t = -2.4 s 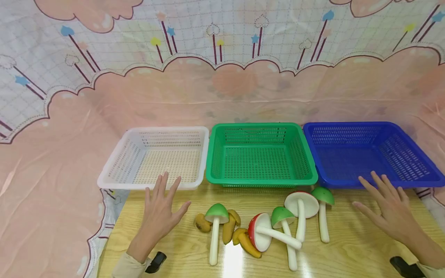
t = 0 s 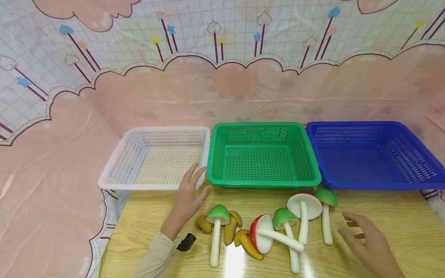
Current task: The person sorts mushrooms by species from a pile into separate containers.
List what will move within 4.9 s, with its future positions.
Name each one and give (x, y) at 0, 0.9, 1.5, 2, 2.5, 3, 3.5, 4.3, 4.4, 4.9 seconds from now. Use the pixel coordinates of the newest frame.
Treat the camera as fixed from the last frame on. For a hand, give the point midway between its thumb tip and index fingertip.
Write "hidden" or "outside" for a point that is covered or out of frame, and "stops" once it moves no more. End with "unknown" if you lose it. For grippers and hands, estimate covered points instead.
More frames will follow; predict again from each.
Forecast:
green-capped mushroom with white stem: (326, 212) (326, 212) (329, 214) (337, 212) (336, 197) (328, 181) (315, 160) (294, 144) (292, 145) (282, 155)
left hand: (204, 177) (214, 175) stops
right hand: (334, 221) (321, 230) (327, 234) (333, 236) (335, 222) (326, 203) (314, 182) (293, 161) (291, 161) (282, 165)

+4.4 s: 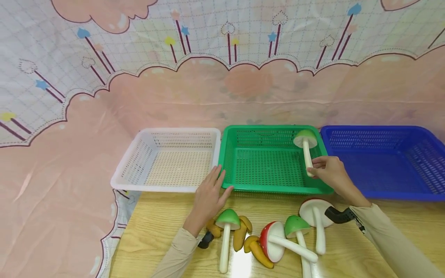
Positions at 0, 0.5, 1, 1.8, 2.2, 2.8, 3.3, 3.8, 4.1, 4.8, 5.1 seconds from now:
green-capped mushroom with white stem: (306, 148) (295, 158) stops
green-capped mushroom with white stem: (301, 242) (301, 242) (301, 242) (301, 242) (301, 242) (301, 242) (301, 242) (301, 242) (299, 241) (309, 221) (314, 209)
right hand: (304, 165) (294, 168) (293, 178) (295, 175) (299, 190) (293, 209) (288, 218) (282, 220) (280, 222) (290, 202) (297, 188)

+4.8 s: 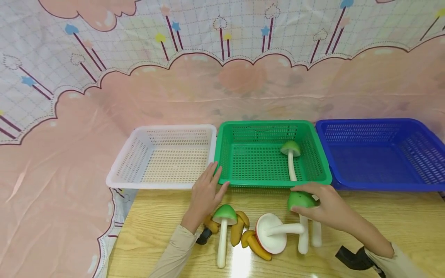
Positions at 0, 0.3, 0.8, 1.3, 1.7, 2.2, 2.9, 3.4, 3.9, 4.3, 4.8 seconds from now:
green-capped mushroom with white stem: (303, 218) (309, 206) (305, 185) (298, 170) (289, 156) (280, 150) (272, 160) stops
right hand: (285, 200) (292, 186) (293, 165) (285, 150) (276, 135) (269, 131) (261, 144) (262, 150) (270, 147) (278, 153) (290, 169)

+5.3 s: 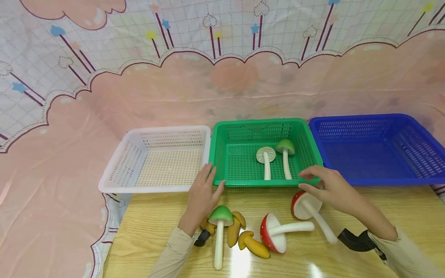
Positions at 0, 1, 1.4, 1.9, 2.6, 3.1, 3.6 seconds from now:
red spotted mushroom with white stem: (313, 212) (313, 212) (313, 212) (314, 214) (323, 207) (339, 193) (355, 175)
right hand: (293, 182) (311, 208) (315, 219) (316, 227) (328, 221) (342, 207) (356, 188)

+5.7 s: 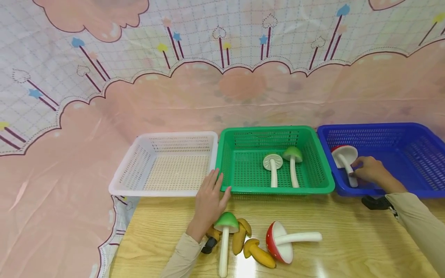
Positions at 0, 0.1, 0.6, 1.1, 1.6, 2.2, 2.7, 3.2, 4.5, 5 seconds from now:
red spotted mushroom with white stem: (288, 240) (288, 240) (288, 240) (288, 240) (288, 240) (288, 240) (288, 240) (289, 242) (326, 205) (345, 185)
right hand: (347, 171) (348, 170) (350, 165) (340, 174) (324, 196) (308, 212) (297, 229) (295, 247) (330, 213) (349, 194)

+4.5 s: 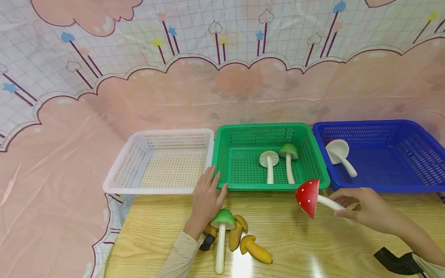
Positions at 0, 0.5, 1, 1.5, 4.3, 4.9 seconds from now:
red spotted mushroom with white stem: (321, 201) (340, 181) (350, 166) (359, 154) (365, 160) (365, 160)
right hand: (326, 208) (344, 190) (353, 175) (362, 164) (371, 161) (357, 163)

